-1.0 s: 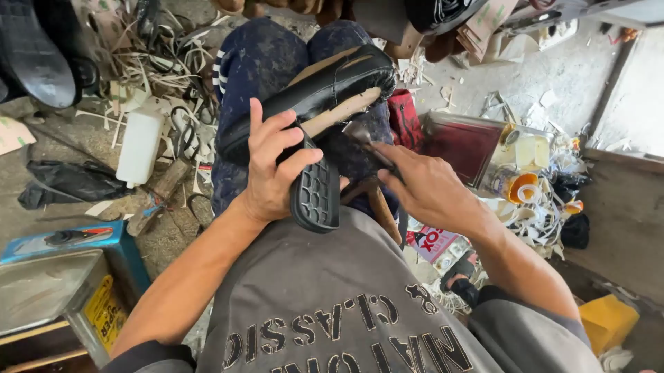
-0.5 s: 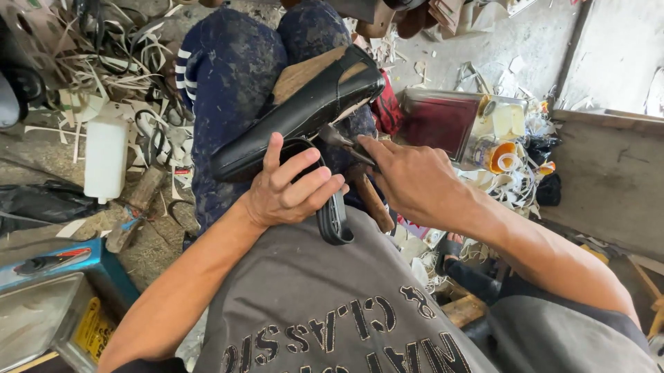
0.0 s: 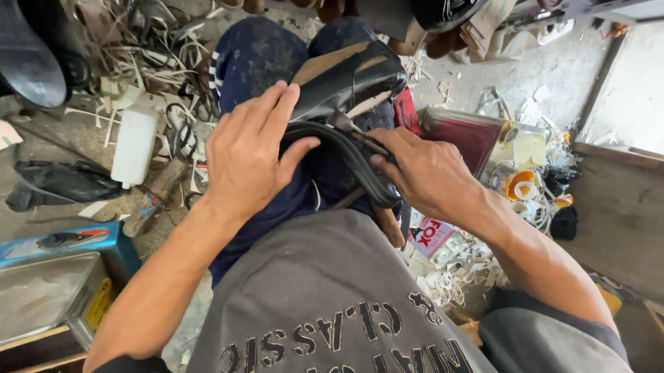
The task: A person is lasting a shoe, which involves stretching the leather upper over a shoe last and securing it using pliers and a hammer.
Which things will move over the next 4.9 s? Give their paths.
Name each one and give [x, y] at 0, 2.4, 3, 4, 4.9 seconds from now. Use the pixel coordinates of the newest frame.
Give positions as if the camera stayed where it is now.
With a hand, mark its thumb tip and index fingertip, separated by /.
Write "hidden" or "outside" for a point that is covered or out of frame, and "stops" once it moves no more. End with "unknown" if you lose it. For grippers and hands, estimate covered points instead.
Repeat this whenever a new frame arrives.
metal lasting pliers with dark handles: [361, 136] [371, 124] [363, 127] [374, 121] [363, 124]
left hand: [320, 134]/[294, 90] [325, 113]/[303, 81] [338, 127]/[320, 79] [332, 108]/[312, 76] [340, 114]/[315, 78]
right hand: [377, 160]/[370, 136] [404, 126]/[390, 110] [389, 135]/[393, 131] [396, 130]/[387, 109] [369, 133]/[384, 128]

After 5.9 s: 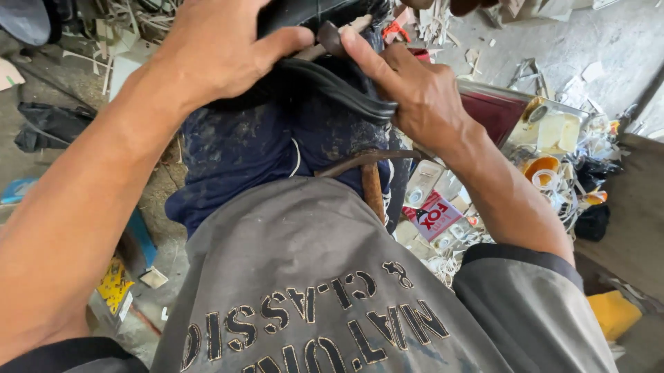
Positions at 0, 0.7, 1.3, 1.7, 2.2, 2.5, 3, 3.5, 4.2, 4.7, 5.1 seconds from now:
black leather shoe with rubber sole on wooden last: hidden [305, 16] [282, 9] [278, 8] [292, 13] [302, 11] [301, 19] [295, 6] [344, 48] [324, 74] [323, 65]
metal lasting pliers with dark handles: [348, 50] [375, 59] [336, 88] [474, 50] hidden hidden hidden hidden hidden hidden hidden
cobbler's hammer with wooden handle: [370, 176] [370, 176] [370, 176] [370, 176] [370, 176] [379, 176] [447, 115] [386, 110] [391, 169] stops
right hand: [392, 80]/[361, 45] [376, 77]/[389, 26] [303, 48]/[302, 27] [405, 11]/outside [526, 13]/[546, 67] [370, 194]/[394, 193] [413, 112]/[417, 104] [366, 106]/[372, 89] [439, 109]/[458, 87] [337, 139]/[363, 98] [337, 111]/[367, 69]

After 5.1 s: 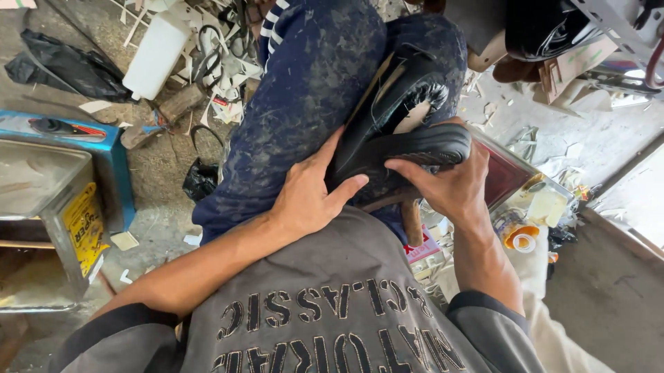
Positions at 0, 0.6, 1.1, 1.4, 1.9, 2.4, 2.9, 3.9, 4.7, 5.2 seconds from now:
black leather shoe with rubber sole on wooden last: [389, 116] [390, 108] [405, 111] [405, 97] [404, 96] [408, 62] [425, 34] [413, 53] [395, 181] [340, 134]
left hand: [364, 179]/[343, 125] [360, 173]/[342, 125] [386, 150]/[371, 117] [405, 152]/[400, 127] [413, 141]/[396, 108] [425, 89]/[406, 72] [455, 41]/[432, 22] [434, 74]/[412, 22] [337, 263]/[322, 199] [338, 192]/[323, 142]
right hand: [391, 163]/[430, 132] [381, 149]/[461, 50] [389, 165]/[453, 56] [410, 155]/[442, 123] [413, 146]/[431, 112] [420, 116]/[441, 80] [437, 95]/[463, 57] [426, 119]/[453, 29] [427, 181]/[475, 129] [351, 176]/[366, 142]

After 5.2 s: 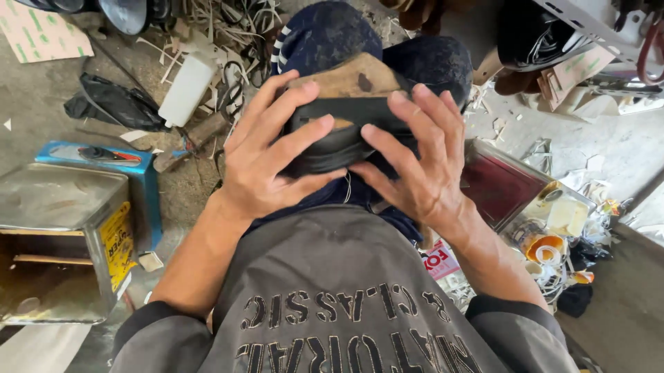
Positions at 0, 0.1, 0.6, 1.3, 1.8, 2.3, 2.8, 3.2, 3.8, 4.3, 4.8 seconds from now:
black leather shoe with rubber sole on wooden last: [342, 116] [341, 113] [340, 111] [370, 100] [379, 98] [377, 96] [380, 94] [392, 92] [395, 97] stops
left hand: [341, 168]/[326, 118] [340, 176]/[322, 122] [335, 171]/[314, 122] [325, 149]/[311, 111] [372, 136]/[360, 92] [370, 130]/[359, 96] [385, 154]/[401, 78] [404, 132]/[412, 78] [401, 131]/[412, 86] [425, 134]/[432, 80] [429, 133]/[434, 88]
right hand: [355, 160]/[368, 126] [349, 164]/[359, 134] [335, 149]/[361, 151] [402, 147]/[451, 79] [398, 137]/[427, 115] [379, 126]/[425, 101] [417, 133]/[453, 92] [414, 129]/[436, 117] [397, 133]/[455, 58] [436, 135]/[468, 108] [435, 133]/[459, 122]

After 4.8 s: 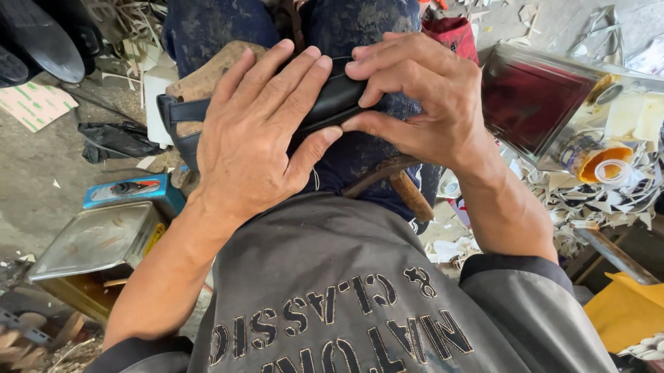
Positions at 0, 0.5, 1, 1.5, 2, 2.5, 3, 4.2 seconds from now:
black leather shoe with rubber sole on wooden last: [280, 98] [291, 103] [293, 99] [292, 105] [305, 101] [303, 99] [307, 104] [279, 116]
left hand: [338, 123]/[325, 62] [337, 132]/[330, 71] [343, 126]/[337, 61] [347, 132]/[333, 68] [370, 123]/[353, 58] [372, 121]/[360, 64] [373, 123]/[361, 70] [338, 156]/[319, 84]
right hand: [342, 123]/[368, 98] [335, 127]/[370, 32] [350, 130]/[363, 109] [330, 141]/[345, 25] [381, 124]/[400, 85] [376, 115]/[398, 96] [382, 129]/[387, 24] [347, 132]/[361, 87]

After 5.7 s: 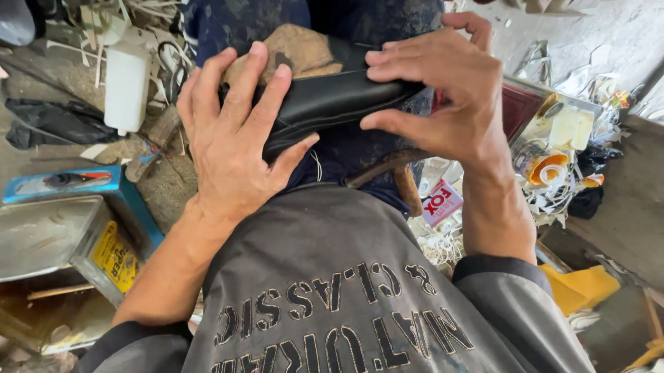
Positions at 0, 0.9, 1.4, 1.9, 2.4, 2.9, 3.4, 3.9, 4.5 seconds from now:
black leather shoe with rubber sole on wooden last: [311, 88] [328, 79] [344, 75] [377, 159] [356, 163] [366, 159] [389, 160] [409, 159] [311, 149]
left hand: [315, 133]/[285, 66] [317, 129]/[286, 68] [312, 126]/[281, 66] [368, 206]/[362, 167] [329, 204]/[341, 183] [342, 210]/[347, 180] [369, 218]/[363, 175] [416, 238]/[359, 134] [303, 214]/[260, 195]
right hand: [355, 118]/[374, 69] [379, 117]/[389, 13] [400, 95]/[415, 25] [382, 204]/[436, 152] [363, 245]/[403, 217] [371, 248]/[402, 228] [397, 247]/[456, 111] [431, 225]/[512, 91] [361, 224]/[390, 131]

